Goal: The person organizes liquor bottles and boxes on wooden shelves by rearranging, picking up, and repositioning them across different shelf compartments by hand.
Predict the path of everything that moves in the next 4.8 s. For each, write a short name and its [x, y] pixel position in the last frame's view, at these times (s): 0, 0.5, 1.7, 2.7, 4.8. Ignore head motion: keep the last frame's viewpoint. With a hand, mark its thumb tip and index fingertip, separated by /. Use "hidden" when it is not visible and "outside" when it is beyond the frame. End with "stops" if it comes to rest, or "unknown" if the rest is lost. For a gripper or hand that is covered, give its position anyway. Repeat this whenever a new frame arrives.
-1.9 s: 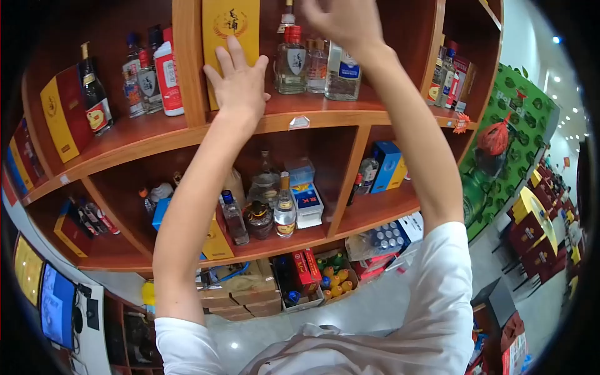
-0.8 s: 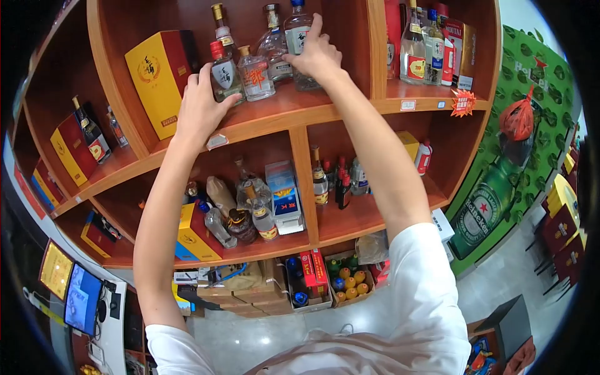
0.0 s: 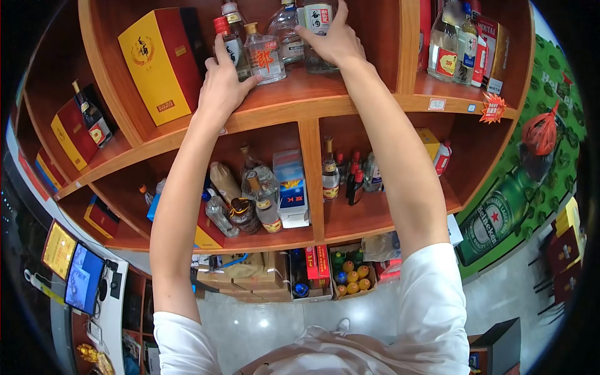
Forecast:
left hand: [261, 76]/[218, 36] [258, 78]/[241, 38] [255, 79]/[242, 39] [445, 312]/[449, 315] [397, 275]/[407, 265]
right hand: [297, 28]/[345, 1] [318, 20]/[346, 12] [317, 75]/[320, 72] [308, 79]/[308, 69] [312, 79]/[315, 69]

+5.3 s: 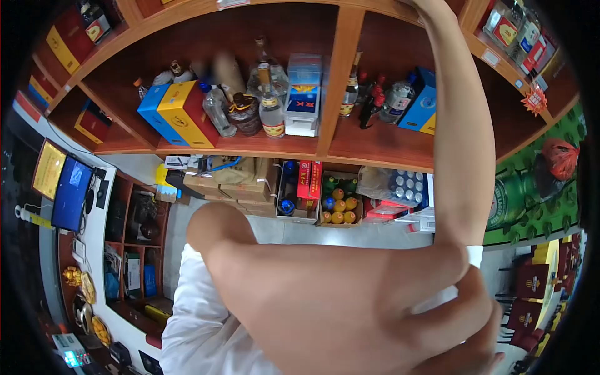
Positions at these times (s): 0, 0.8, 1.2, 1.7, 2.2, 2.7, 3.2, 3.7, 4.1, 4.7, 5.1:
left hand: [461, 333]/[468, 320] [238, 253]/[231, 252] [248, 220]/[249, 226] [261, 247]/[261, 252] [255, 240]/[257, 246] [293, 246]/[285, 232] [373, 141]/[362, 124] [380, 118]/[365, 94] [383, 117]/[369, 95] [370, 122]/[358, 107] [367, 121]/[360, 112]
right hand: outside outside outside outside outside outside [416, 11]/[420, 18] [426, 136]/[432, 129] [430, 147]/[432, 146] stops

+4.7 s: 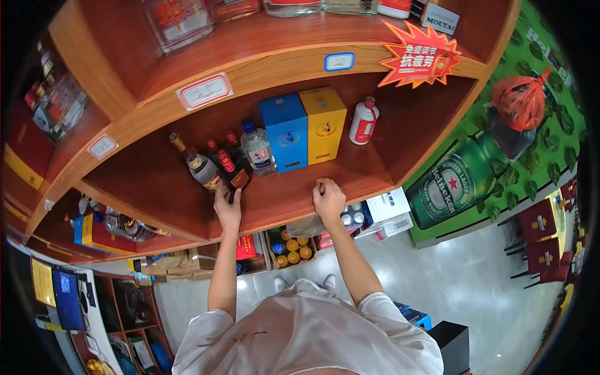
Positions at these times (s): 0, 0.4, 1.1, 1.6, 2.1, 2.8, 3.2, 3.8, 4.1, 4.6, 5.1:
left hand: [238, 189]/[221, 178] [236, 188]/[226, 182] [234, 188]/[224, 183] [229, 191]/[228, 188] [228, 191]/[228, 189] [231, 192]/[229, 192] [229, 192]/[228, 190] [224, 207]/[227, 204] [244, 257]/[244, 254] [232, 276]/[236, 289] [247, 279]/[249, 276]

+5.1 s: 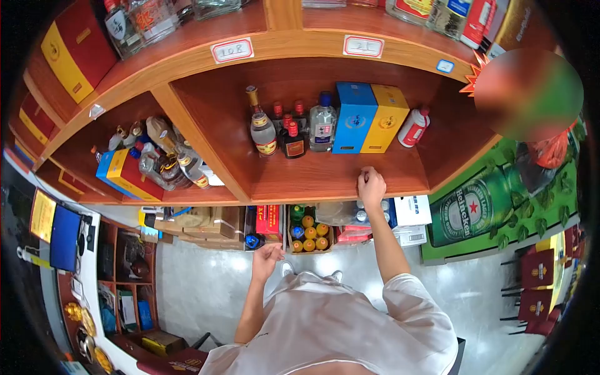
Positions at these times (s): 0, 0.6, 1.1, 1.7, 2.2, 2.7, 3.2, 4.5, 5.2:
blue liquor box: [354, 118] [354, 118] [354, 118] [354, 126] [355, 157] [280, 279] [174, 327] [75, 216] [87, 178]
yellow and dark red liquor box: [385, 120] [385, 120] [391, 112] [384, 121] [381, 122] [389, 159] [223, 284] [83, 182] [92, 176]
left hand: [278, 247]/[281, 245] [281, 255]/[279, 255] [302, 261]/[298, 251] [368, 151]/[376, 106] [360, 182]/[375, 149] [278, 309]/[243, 283] [174, 339]/[146, 326] [66, 223]/[56, 207] [73, 183]/[68, 163]
right hand: [364, 173]/[364, 171] [372, 124]/[379, 114] [363, 155]/[366, 119] [398, 134]/[404, 100] [390, 138]/[389, 109] [393, 188]/[394, 148] [206, 306]/[184, 271] [71, 193]/[65, 173] [73, 181]/[77, 160]

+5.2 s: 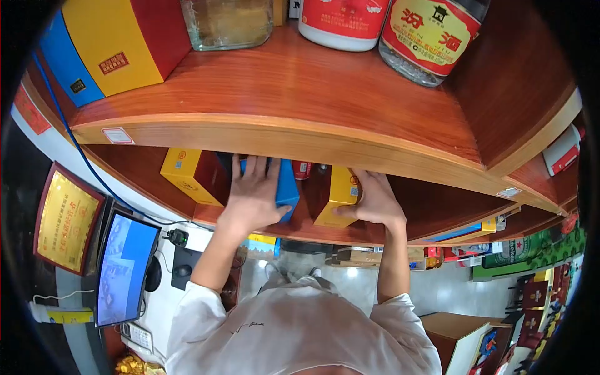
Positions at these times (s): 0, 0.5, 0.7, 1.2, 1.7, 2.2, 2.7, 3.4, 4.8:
blue liquor box: [281, 187] [265, 194] [246, 189] [231, 187] [229, 187] [225, 189] [227, 190] [231, 194] [239, 190]
yellow and dark red liquor box: [337, 196] [304, 193] [281, 191] [279, 188] [277, 190] [277, 192] [278, 191] [283, 194] [284, 191]
tall glass bottle with gold cap and red-yellow label: [237, 140] [237, 140] [237, 140] [237, 140] [237, 140] [237, 140] [240, 131] [273, 128] [386, 175]
left hand: [286, 207]/[276, 150] [270, 213]/[267, 152] [249, 207]/[251, 146] [274, 212]/[264, 146] [267, 207]/[268, 152] stops
right hand: [338, 214]/[343, 162] [299, 207]/[297, 155] [272, 207]/[266, 154] [267, 205]/[272, 143] [265, 178]/[279, 141] [224, 113]/[231, 93] [236, 102]/[242, 88] [361, 104]/[360, 95] [401, 143]/[408, 130]

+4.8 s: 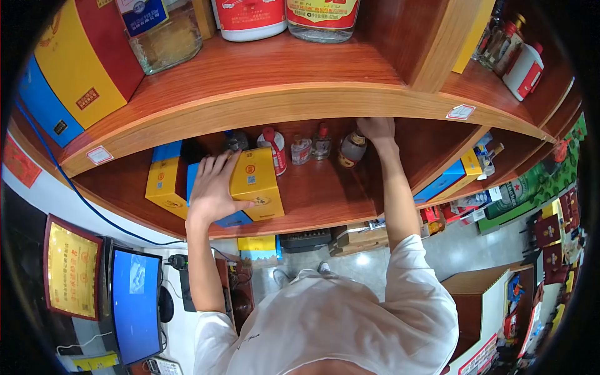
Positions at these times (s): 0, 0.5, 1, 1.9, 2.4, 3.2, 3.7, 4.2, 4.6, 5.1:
blue liquor box: [216, 192] [210, 195] [210, 197] [216, 193] [214, 192] [210, 195] [211, 194] [210, 195] [208, 199] [208, 201]
clear flat liquor bottle with blue cap: [235, 142] [235, 142] [234, 138] [338, 150] [354, 164] [355, 158] stops
white bottle with red cap and red label: [273, 150] [273, 150] [273, 150] [273, 150] [273, 150] [271, 147] [280, 159] [308, 171] [275, 186] [275, 186]
left hand: [247, 205]/[235, 150] [249, 204]/[235, 150] [248, 204]/[236, 149] [248, 204]/[239, 148] [246, 203]/[238, 147] [248, 205]/[237, 149] [249, 205]/[237, 147] [247, 204]/[237, 148] [248, 202]/[237, 152] [185, 185]/[164, 170]
right hand: [359, 114]/[363, 100] [261, 127]/[264, 109] [221, 135]/[224, 120] [350, 123]/[355, 109] [358, 148]/[363, 129] [275, 152]/[276, 128] [279, 148]/[280, 136] [311, 158]/[319, 147] [276, 171]/[283, 140] [216, 211]/[193, 165]

